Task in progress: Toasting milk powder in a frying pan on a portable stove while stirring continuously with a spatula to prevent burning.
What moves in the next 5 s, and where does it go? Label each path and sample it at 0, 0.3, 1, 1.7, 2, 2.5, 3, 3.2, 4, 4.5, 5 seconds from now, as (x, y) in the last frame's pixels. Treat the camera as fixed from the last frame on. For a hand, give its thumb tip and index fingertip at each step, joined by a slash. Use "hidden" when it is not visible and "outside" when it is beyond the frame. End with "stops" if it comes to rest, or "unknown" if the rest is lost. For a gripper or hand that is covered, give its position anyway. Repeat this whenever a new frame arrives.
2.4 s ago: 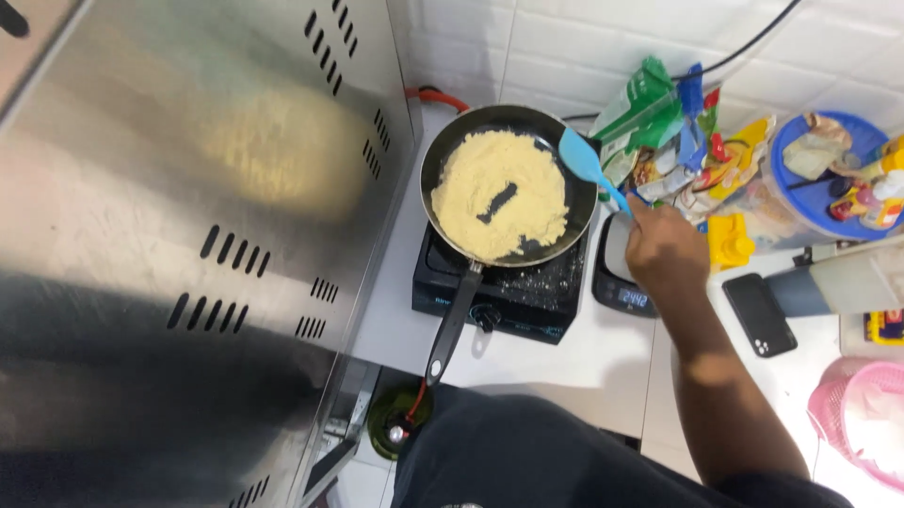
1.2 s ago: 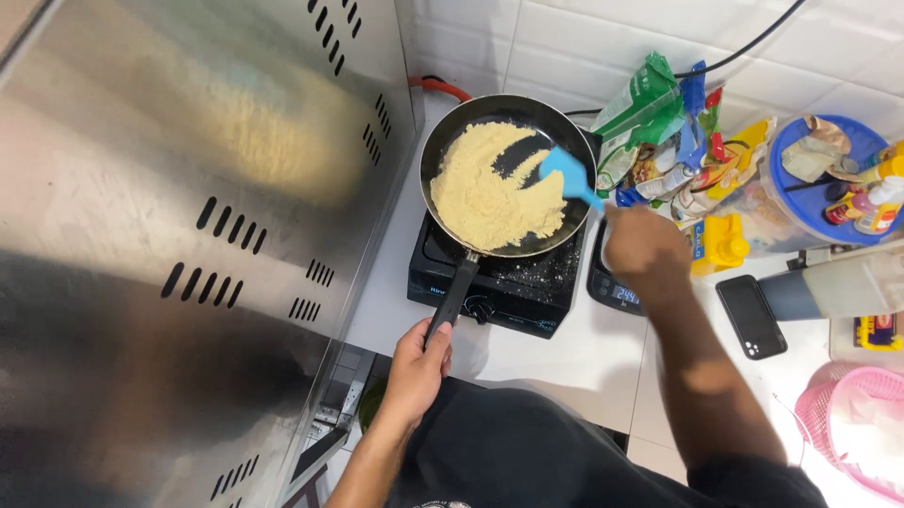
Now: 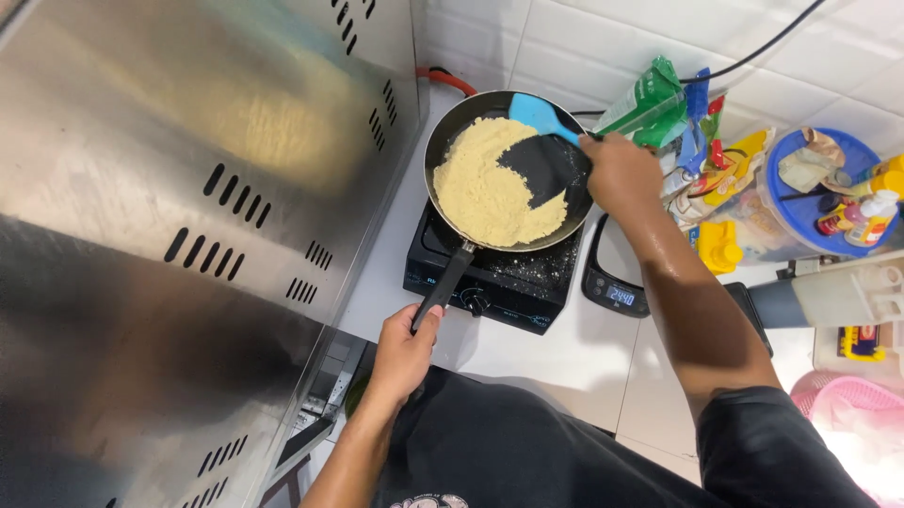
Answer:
blue silicone spatula: (554, 126) (534, 180) (506, 158) (508, 181) (540, 147) (558, 166) (558, 204) (539, 208) (572, 188) (563, 193) (565, 183)
left hand: (434, 312)/(448, 319) (433, 309)/(445, 316) (425, 306)/(435, 323) (425, 307)/(436, 323) (425, 307)/(436, 325) (424, 306)/(437, 316) (425, 306)/(437, 312) (424, 306)/(436, 311) (424, 304)/(437, 313) (424, 306)/(436, 317) (474, 309)/(467, 305)
right hand: (606, 162)/(579, 146) (597, 195)/(568, 187) (581, 158)/(546, 153) (578, 199)/(555, 197) (595, 177)/(573, 164) (605, 198)/(583, 188) (621, 238)/(599, 220) (610, 241)/(583, 226) (618, 227)/(608, 225) (632, 235)/(605, 219) (610, 236)/(598, 212)

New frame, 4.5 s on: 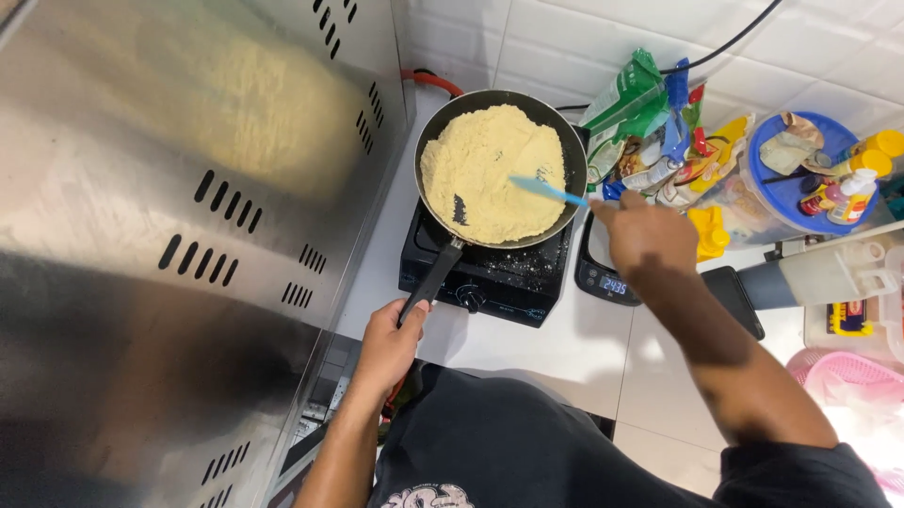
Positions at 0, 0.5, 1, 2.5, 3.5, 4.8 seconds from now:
blue silicone spatula: (552, 192) (553, 182) (619, 179) (534, 178) (563, 165) (510, 215)
black frying pan: (501, 171) (501, 169) (508, 154) (500, 172) (499, 177) (503, 179)
left hand: (421, 309)/(433, 320) (470, 310)/(463, 306) (477, 327)/(472, 315) (460, 314)/(460, 308) (443, 310)/(441, 300) (446, 311)/(438, 300)
right hand: (621, 230)/(594, 215) (599, 232)/(587, 209) (654, 261)/(656, 225) (601, 198)/(576, 186) (614, 210)/(592, 192) (575, 265)/(550, 239)

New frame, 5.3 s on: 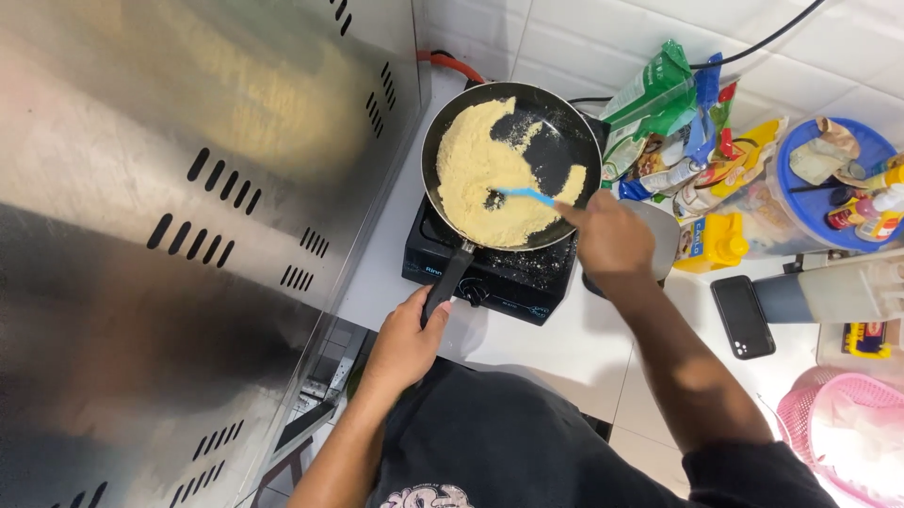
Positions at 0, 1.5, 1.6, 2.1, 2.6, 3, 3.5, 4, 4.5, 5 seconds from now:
blue silicone spatula: (533, 195) (551, 183) (584, 149) (587, 150) (573, 130) (557, 168) (538, 173) (550, 171) (538, 198) (538, 197)
right hand: (589, 220)/(561, 210) (602, 219)/(591, 215) (627, 207)/(617, 201) (629, 203)/(609, 185) (615, 172)/(593, 156) (609, 198)/(584, 198) (595, 208)/(573, 201) (594, 207)/(585, 217) (588, 206)/(581, 225) (615, 232)/(593, 223)

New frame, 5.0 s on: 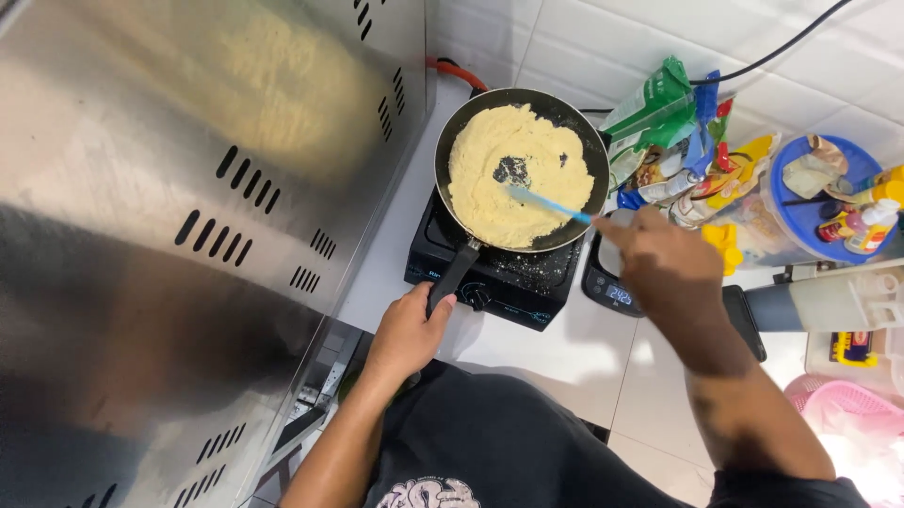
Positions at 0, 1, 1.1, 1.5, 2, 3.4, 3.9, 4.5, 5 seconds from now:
blue silicone spatula: (548, 205) (564, 188) (535, 183) (534, 193) (551, 187) (524, 194) (522, 171) (544, 191) (560, 210)
right hand: (624, 240)/(601, 231) (601, 210)/(594, 229) (585, 207)/(573, 223) (587, 209)/(575, 213) (611, 231)/(588, 216) (578, 224)/(565, 217) (568, 196)/(549, 191) (590, 220)/(574, 230) (613, 227)/(610, 242)

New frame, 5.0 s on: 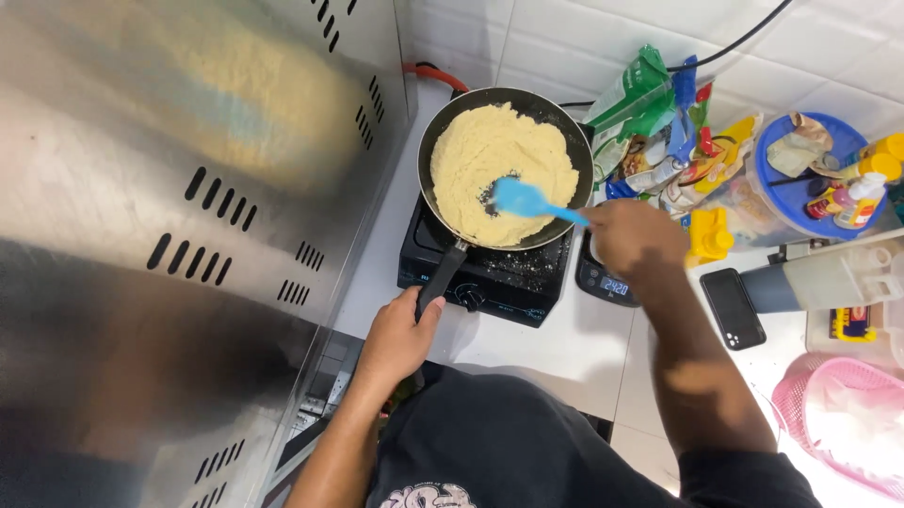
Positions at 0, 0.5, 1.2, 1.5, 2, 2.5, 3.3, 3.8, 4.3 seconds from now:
blue silicone spatula: (542, 207) (564, 216) (566, 202) (525, 198) (494, 204) (522, 155) (506, 155) (496, 187) (497, 257)
black frying pan: (506, 171) (506, 175) (502, 184) (488, 182) (464, 183) (466, 176) (473, 177) (493, 192) (483, 219)
right hand: (596, 221)/(595, 236) (618, 223)/(608, 241) (600, 207)/(604, 224) (604, 212)/(603, 219) (581, 221)/(577, 219) (605, 180)/(596, 181) (580, 185)/(564, 179) (550, 200)/(555, 197) (552, 235)/(556, 243)

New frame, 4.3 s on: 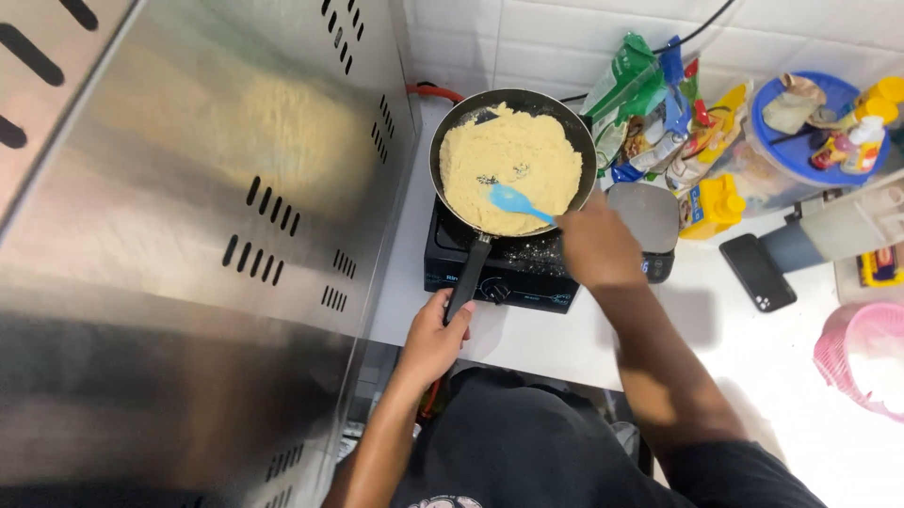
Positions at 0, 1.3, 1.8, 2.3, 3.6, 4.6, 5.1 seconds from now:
blue silicone spatula: (525, 207) outside outside outside outside (624, 178) (644, 62)
black frying pan: (513, 164) outside outside outside outside (554, 165) (550, 146)
left hand: (465, 306)/(469, 303) outside unknown

